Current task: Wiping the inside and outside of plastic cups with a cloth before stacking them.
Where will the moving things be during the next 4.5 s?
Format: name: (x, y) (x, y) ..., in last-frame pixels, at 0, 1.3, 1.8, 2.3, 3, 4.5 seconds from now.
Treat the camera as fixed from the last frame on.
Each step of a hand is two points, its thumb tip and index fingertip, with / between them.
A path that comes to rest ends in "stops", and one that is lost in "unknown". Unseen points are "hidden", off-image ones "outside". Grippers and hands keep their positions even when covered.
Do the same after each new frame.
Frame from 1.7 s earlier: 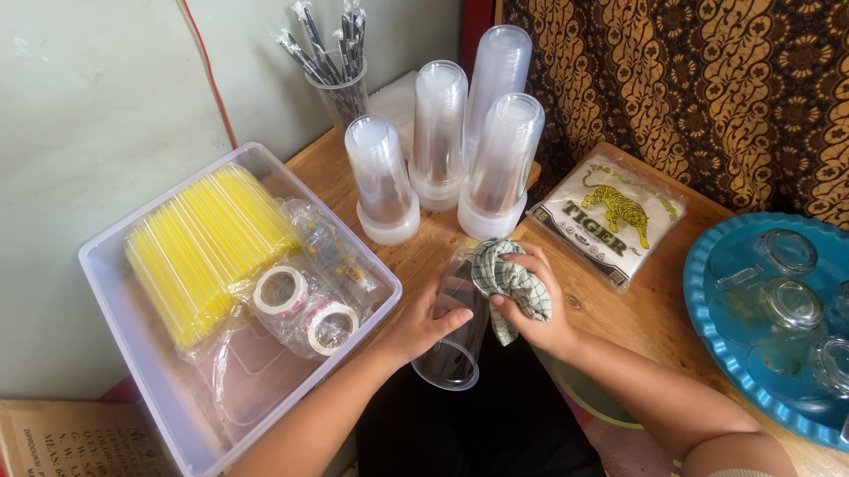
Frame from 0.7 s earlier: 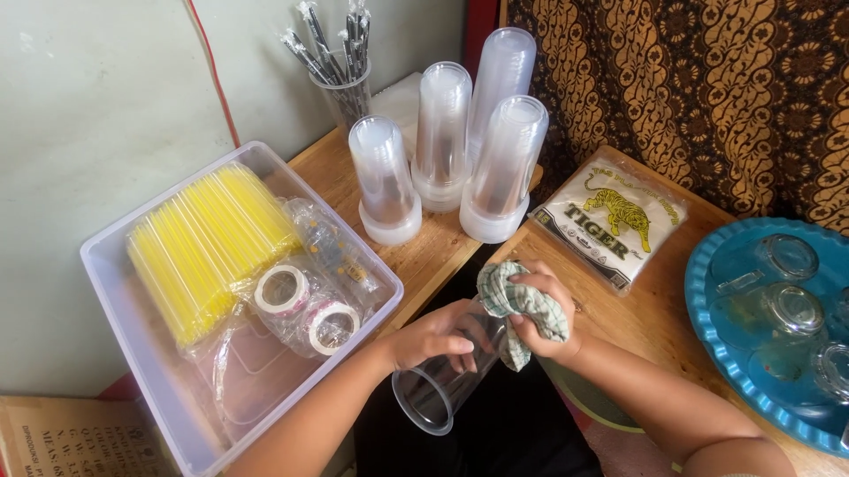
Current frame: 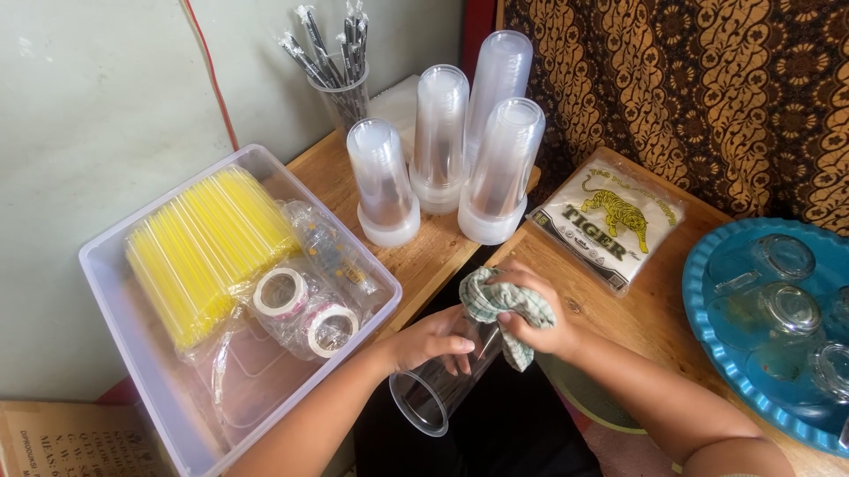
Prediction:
green checkered cloth: (504, 307) (501, 311) (488, 361) (515, 284) (524, 274) (495, 319)
clear plastic cup: (446, 374) (451, 389) (447, 400) (460, 372) (469, 345) (431, 305)
left hand: (473, 346)/(487, 313) (486, 359)/(493, 338) (484, 365)/(506, 345) (484, 349)/(493, 317) (487, 350)/(475, 284) (446, 339)/(403, 271)
right hand: (497, 319)/(489, 290) (490, 315)/(493, 292) (484, 390)/(488, 350) (507, 285)/(507, 276) (520, 263)/(513, 248) (484, 332)/(492, 299)

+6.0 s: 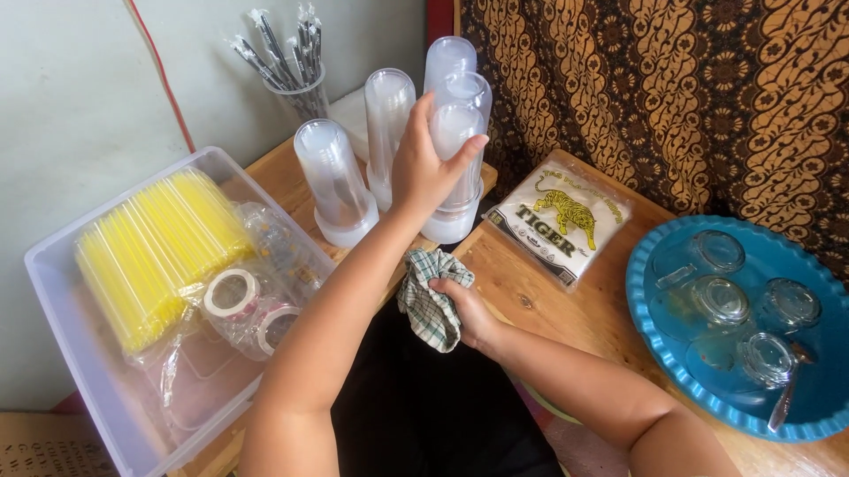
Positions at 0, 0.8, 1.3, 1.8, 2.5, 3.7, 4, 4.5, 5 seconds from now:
green checkered cloth: (431, 294) (419, 304) (381, 279) (367, 284) (371, 280) (369, 275) (367, 275) (360, 281) (358, 288)
clear plastic cup: (458, 139) (451, 157) stops
clear plastic cup: (332, 174) (334, 169) (319, 175) (306, 174) (311, 172) (305, 174) (283, 159) (232, 121) (186, 135)
short stack of clear plastic cups: (337, 192) (336, 189) (324, 197) (310, 194) (315, 191) (314, 194) (317, 192) (314, 187) (313, 182)
left hand: (481, 140)/(431, 93) (359, 192)/(304, 138) (340, 170)/(290, 136) (332, 171)/(294, 136) (332, 166)/(294, 136) (312, 148)/(282, 122) (289, 118)/(242, 108) (205, 98)/(139, 78) (152, 148)/(76, 130)
right hand: (432, 282)/(424, 276) (415, 318)/(409, 288) (368, 271)/(371, 232) (317, 257)/(357, 186) (322, 249)/(348, 188) (322, 249)/(353, 187) (321, 248)/(351, 186) (319, 244)/(360, 192) (327, 276)/(356, 210)

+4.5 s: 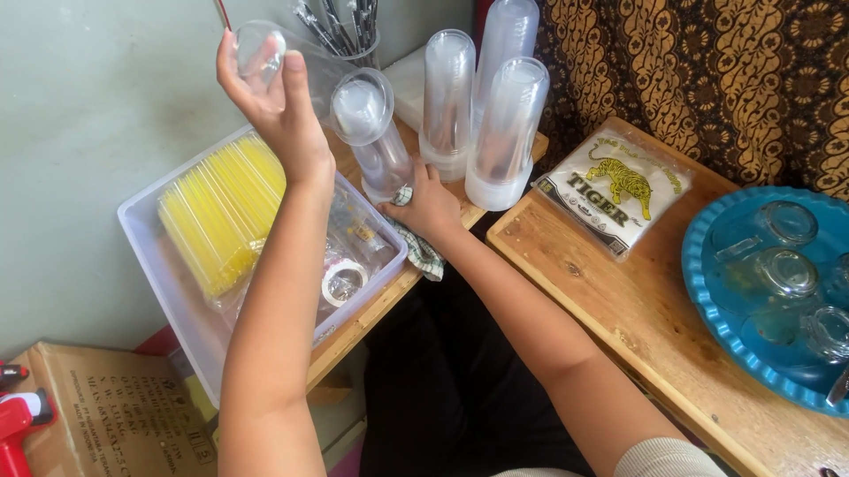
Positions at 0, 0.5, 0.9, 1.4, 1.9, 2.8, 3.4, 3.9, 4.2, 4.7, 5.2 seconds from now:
green checkered cloth: (415, 242) (414, 247) (480, 217) (511, 208) (504, 208) (425, 229) (434, 231) (433, 228) (444, 247) (430, 263) (456, 253)
clear plastic cup: (313, 80) (280, 90) (363, 155) (445, 186) (444, 203) (408, 204) (441, 221) (449, 224) (438, 239) (442, 258) (449, 250)
left hand: (293, 56)/(234, 37) (255, 101)/(189, 85) (323, 165)/(272, 138) (444, 199)/(387, 152) (454, 233)/(371, 179) (423, 222)/(378, 180) (451, 241)/(405, 196) (478, 248)/(424, 194) (404, 221)/(374, 171) (425, 246)/(384, 184) (419, 237)/(425, 186)
right hand: (378, 205)/(416, 156) (386, 235)/(414, 172) (474, 196)/(480, 174) (487, 202)/(499, 180) (491, 207)/(506, 188) (439, 320)/(434, 221) (434, 301)/(443, 205) (440, 305)/(444, 220) (475, 336)/(439, 211) (427, 343)/(439, 239) (490, 355)/(451, 259)

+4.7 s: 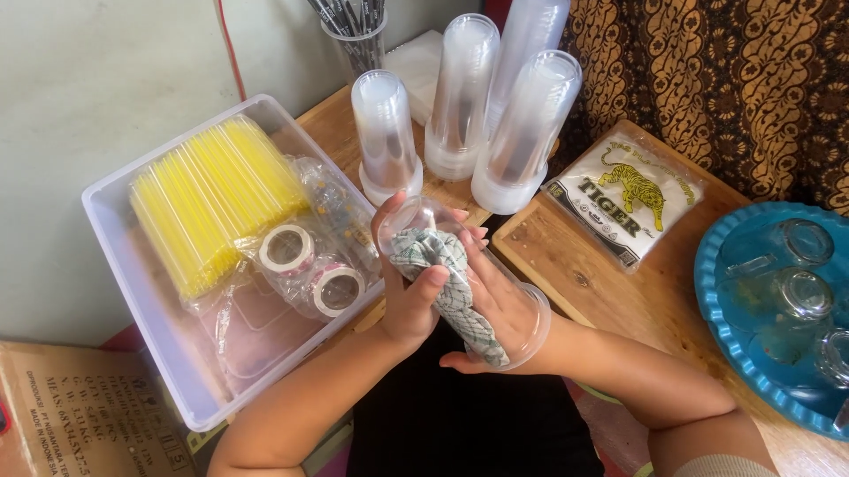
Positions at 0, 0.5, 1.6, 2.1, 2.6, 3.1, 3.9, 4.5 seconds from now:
green checkered cloth: (446, 285) (470, 269) (443, 293) (436, 279) (431, 267) (433, 265) (454, 254) (443, 264)
clear plastic cup: (462, 281) (469, 272) (434, 276) (428, 264) (453, 284) (463, 293) (472, 270) (467, 284)
left hand: (444, 268)/(396, 193) (439, 258)/(442, 196) (403, 271)/(385, 194) (399, 252)/(380, 191) (449, 277)/(393, 212) (469, 293)/(402, 229) (417, 248)/(421, 193) (435, 258)/(435, 215)
right hand: (438, 373)/(459, 260) (505, 384)/(464, 277) (460, 388)/(454, 288) (491, 333)/(453, 277) (468, 331)/(449, 279) (463, 330)/(444, 282) (506, 301)/(467, 230) (453, 330)/(454, 264)

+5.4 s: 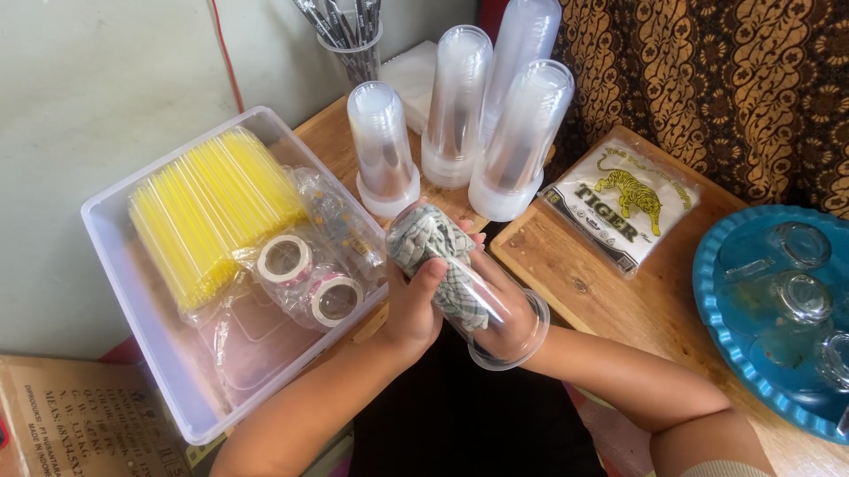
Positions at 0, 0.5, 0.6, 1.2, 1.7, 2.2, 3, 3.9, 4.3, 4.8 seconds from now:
green checkered cloth: (438, 262) (446, 252) (445, 251) (427, 259) (442, 271) (433, 266) (448, 275) (448, 262) (448, 257) (439, 241)
clear plastic cup: (466, 284) (467, 272) (464, 273) (418, 250) (443, 266) (411, 238) (430, 248) (441, 239) (394, 208) (465, 9)
left hand: (439, 261)/(429, 208) (442, 265)/(441, 206) (442, 261)/(440, 208) (389, 241)/(379, 197) (462, 276)/(409, 214) (423, 247)/(385, 201) (436, 257)/(396, 195) (459, 265)/(397, 199) (444, 252)/(337, 185) (492, 17)/outside
right hand: (438, 315)/(443, 259) (461, 306)/(455, 242) (459, 305)/(461, 242) (456, 359)/(446, 264) (440, 376)/(437, 269) (427, 340)/(426, 278) (456, 353)/(428, 262) (442, 336)/(437, 248) (444, 293)/(451, 266) (453, 272)/(442, 246)

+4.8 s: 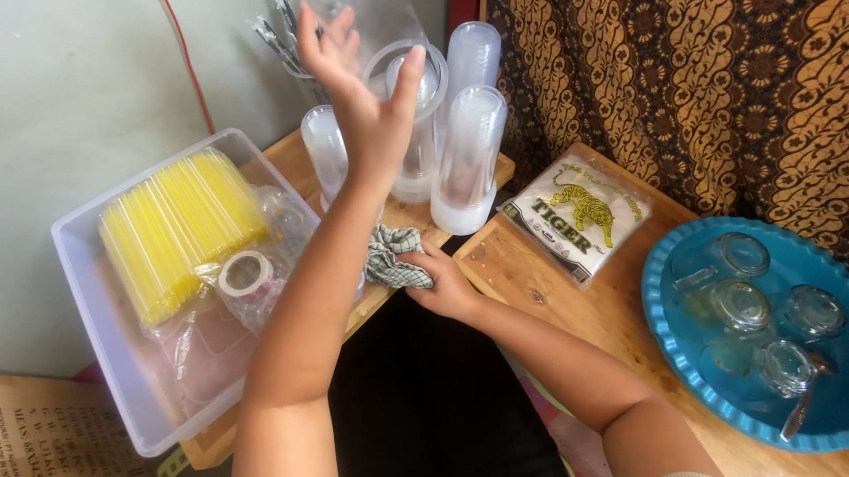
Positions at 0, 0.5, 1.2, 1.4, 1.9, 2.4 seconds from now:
clear plastic cup: (385, 46) (407, 68) (412, 93) (411, 98) (410, 105) (408, 110)
left hand: (410, 53)/(311, 14) (437, 83)/(365, 35) (436, 117)/(379, 77) (436, 121)/(376, 80) (438, 128)/(383, 85) (433, 143)/(372, 81)

